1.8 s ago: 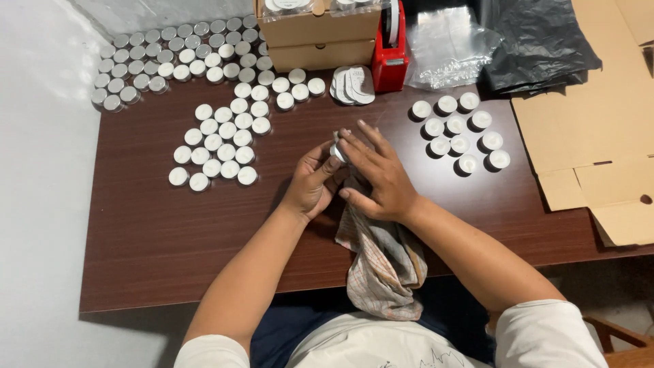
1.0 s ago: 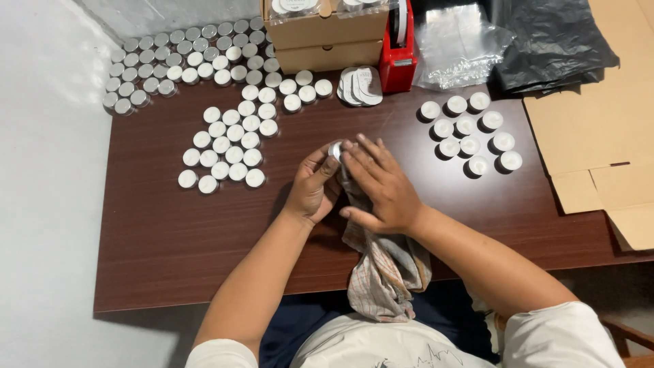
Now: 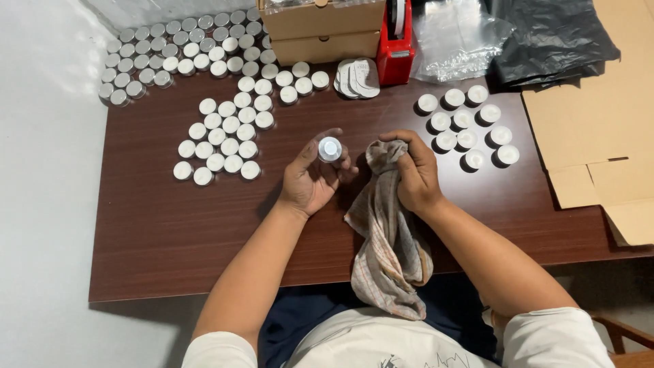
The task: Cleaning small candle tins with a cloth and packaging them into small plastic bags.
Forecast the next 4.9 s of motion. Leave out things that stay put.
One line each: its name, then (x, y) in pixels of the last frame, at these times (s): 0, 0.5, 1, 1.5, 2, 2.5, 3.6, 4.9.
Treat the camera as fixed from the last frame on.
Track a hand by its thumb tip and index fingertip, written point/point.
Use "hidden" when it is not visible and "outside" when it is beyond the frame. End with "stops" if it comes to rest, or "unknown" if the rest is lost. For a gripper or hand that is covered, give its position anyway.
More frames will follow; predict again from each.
checkered cloth: (388, 235) (388, 244) (390, 247) (389, 248) (390, 255) (388, 250) stops
tealight candle tin: (329, 149) (335, 158) (342, 167) (343, 166) (345, 168) (348, 167) (353, 154) (349, 154)
left hand: (314, 142)/(339, 130) (325, 139)/(350, 155) (335, 145)/(351, 156) (334, 146)/(347, 157) (337, 148)/(346, 168) (341, 150)/(350, 167) (341, 148)/(348, 144) (344, 148)/(354, 142)
right hand: (402, 149)/(383, 136) (376, 150)/(363, 141) (371, 162)/(350, 147) (362, 169)/(350, 158) (351, 179)/(346, 171) (357, 167)/(352, 158) (360, 164)/(353, 158) (366, 157)/(354, 158)

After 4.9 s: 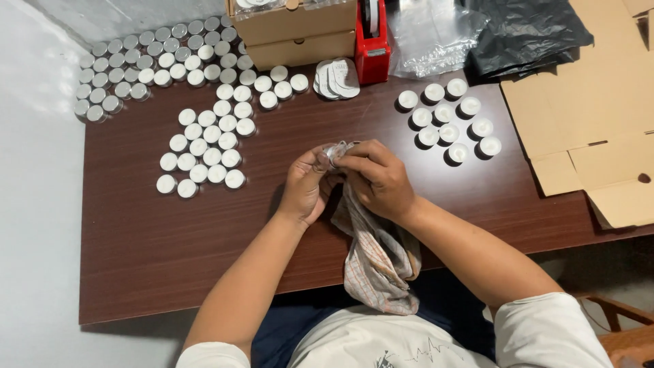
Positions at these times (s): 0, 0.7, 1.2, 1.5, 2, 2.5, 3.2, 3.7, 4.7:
left hand: (325, 151)/(335, 144) (323, 151)/(326, 138) (346, 169)/(336, 139) (346, 166)/(337, 138) (322, 149)/(326, 138) (322, 149)/(326, 134) (323, 150)/(329, 137) (320, 146)/(329, 135) (328, 150)/(337, 140)
right hand: (346, 160)/(334, 161) (330, 169)/(325, 165) (353, 155)/(338, 159) (345, 160)/(333, 166) (347, 149)/(338, 150) (346, 150)/(336, 153) (347, 153)/(336, 160) (351, 147)/(335, 144) (346, 155)/(341, 150)

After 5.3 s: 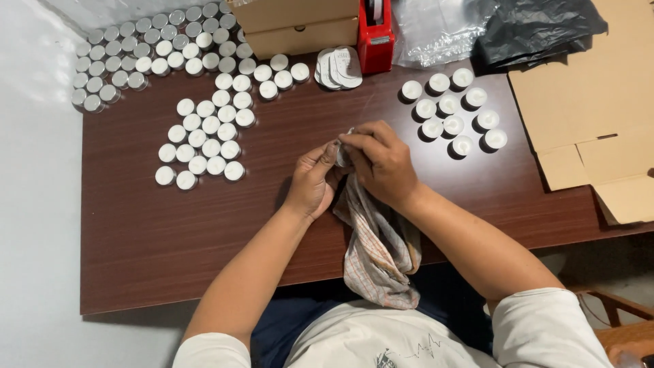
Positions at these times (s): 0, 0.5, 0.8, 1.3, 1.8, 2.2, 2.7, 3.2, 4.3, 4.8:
tealight candle tin: (338, 154) (328, 158) (323, 163) (321, 170) (325, 172) (319, 166) (327, 167) (326, 168) (325, 165) (316, 163)
left hand: (332, 142)/(344, 133) (316, 138)/(336, 145) (311, 143)/(330, 159) (318, 147)/(333, 155) (317, 146)/(336, 158) (312, 141)/(329, 158) (321, 146)/(336, 168) (317, 148)/(332, 166) (320, 150)/(333, 170) (312, 143)/(328, 160)
right hand: (347, 145)/(341, 142) (336, 159)/(332, 159) (335, 156)/(330, 159) (335, 158)/(328, 163) (344, 154)/(333, 157) (331, 168)/(328, 170) (332, 163)/(328, 163) (328, 168)/(325, 168) (333, 166)/(322, 171) (335, 170)/(323, 174)

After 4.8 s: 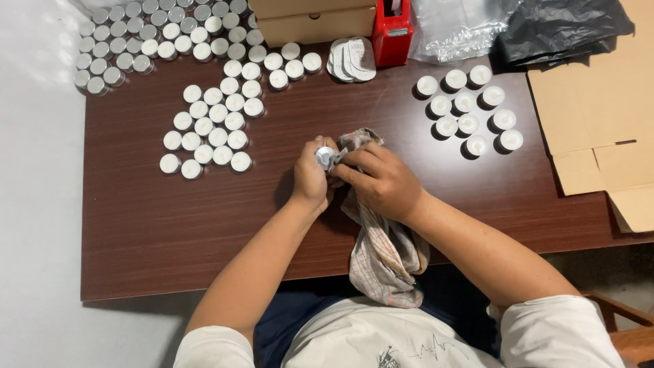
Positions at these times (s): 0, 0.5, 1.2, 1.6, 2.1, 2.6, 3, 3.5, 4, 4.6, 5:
checkered cloth: (386, 245) (386, 247) (386, 245) (386, 248) (384, 252) (385, 249) (386, 245) (388, 220) (388, 224) (379, 211) (382, 198)
tealight candle tin: (325, 157) (329, 159) (342, 171) (338, 169) (333, 167) (337, 164) (346, 171) (458, 152) (450, 149) stops
left hand: (321, 136)/(338, 154) (327, 137)/(341, 156) (327, 154)/(342, 167) (324, 151)/(344, 161) (330, 144)/(345, 164) (325, 131)/(353, 147) (327, 138)/(370, 148) (393, 214)/(386, 171) (383, 197)/(377, 185) (380, 242)/(380, 160) (349, 169)/(345, 151)
right hand: (347, 166)/(334, 169) (342, 163)/(334, 169) (355, 150)/(345, 152) (345, 162)/(335, 161) (336, 176)/(330, 174) (345, 175)/(339, 142) (345, 180)/(342, 155) (457, 163)/(466, 154) (446, 172)/(451, 161) (392, 191)/(395, 178) (377, 206)/(387, 141)

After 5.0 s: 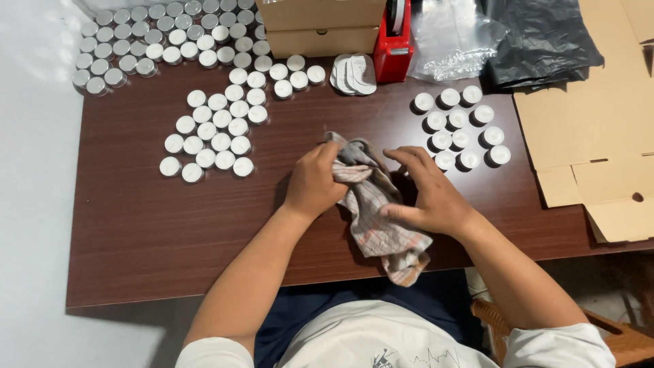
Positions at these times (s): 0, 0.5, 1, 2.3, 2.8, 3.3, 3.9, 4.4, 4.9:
checkered cloth: (378, 206) (365, 193) (353, 196) (242, 227) (238, 231) stops
tealight candle tin: (445, 159) (445, 159) (445, 159) (445, 159) (445, 159) hidden hidden (450, 162) (398, 172)
small clear plastic bag: hidden hidden hidden (448, 38) (477, 41) (376, 174) (372, 162) (329, 128) (327, 128)
left hand: (348, 176)/(345, 159) (355, 218)/(376, 168) (364, 224)/(360, 204) (265, 231)/(240, 219) (262, 244)/(211, 189) (386, 144)/(388, 146) (370, 163)/(373, 157) (330, 126)/(331, 127) (335, 129)/(330, 125)
right hand: (378, 212)/(388, 150) (377, 208)/(381, 195) (371, 216)/(376, 195) (450, 69)/(433, 61) (498, 62)/(485, 61) (390, 146)/(384, 152) (401, 128)/(397, 127) (440, 173)/(438, 160) (396, 182)/(398, 169)

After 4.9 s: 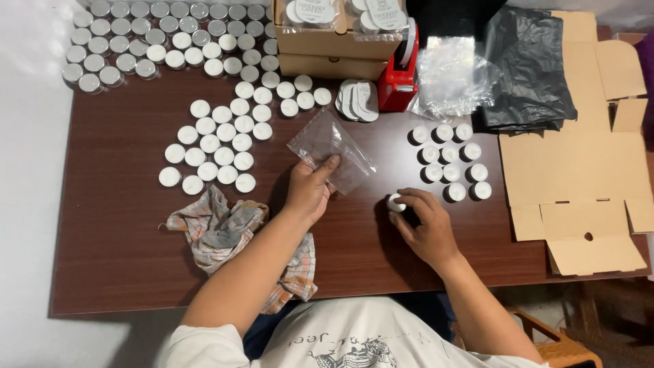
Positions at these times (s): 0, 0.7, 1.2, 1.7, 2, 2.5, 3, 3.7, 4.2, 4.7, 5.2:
tealight candle tin: (395, 202) (377, 178) (379, 176) (380, 176) (374, 177) (353, 169) (349, 152) (351, 160) stops
small clear plastic bag: (331, 152) (330, 153) (331, 156) (334, 156) (340, 159) (348, 170) (348, 166) (358, 174) (358, 178) stops
tealight candle tin: (433, 173) (433, 173) (433, 173) (433, 173) (433, 173) (433, 173) (429, 173) (402, 179) (382, 188) (335, 171) (335, 171)
left hand: (338, 155)/(334, 149) (340, 154)/(333, 146) (341, 156)/(336, 147) (345, 159)/(339, 150) (360, 173)/(355, 160) (369, 183)/(365, 169) (362, 179)/(367, 177) (375, 207)/(363, 212) (352, 207)/(337, 147) stops
right hand: (392, 210)/(396, 199) (372, 187)/(382, 169) (373, 186)/(385, 169) (374, 186)/(385, 169) (373, 187)/(385, 169) (378, 184)/(395, 159) (416, 174)/(418, 162) (400, 188)/(400, 171) (385, 199)/(386, 178) (415, 186)/(418, 171) (442, 205)/(444, 195)

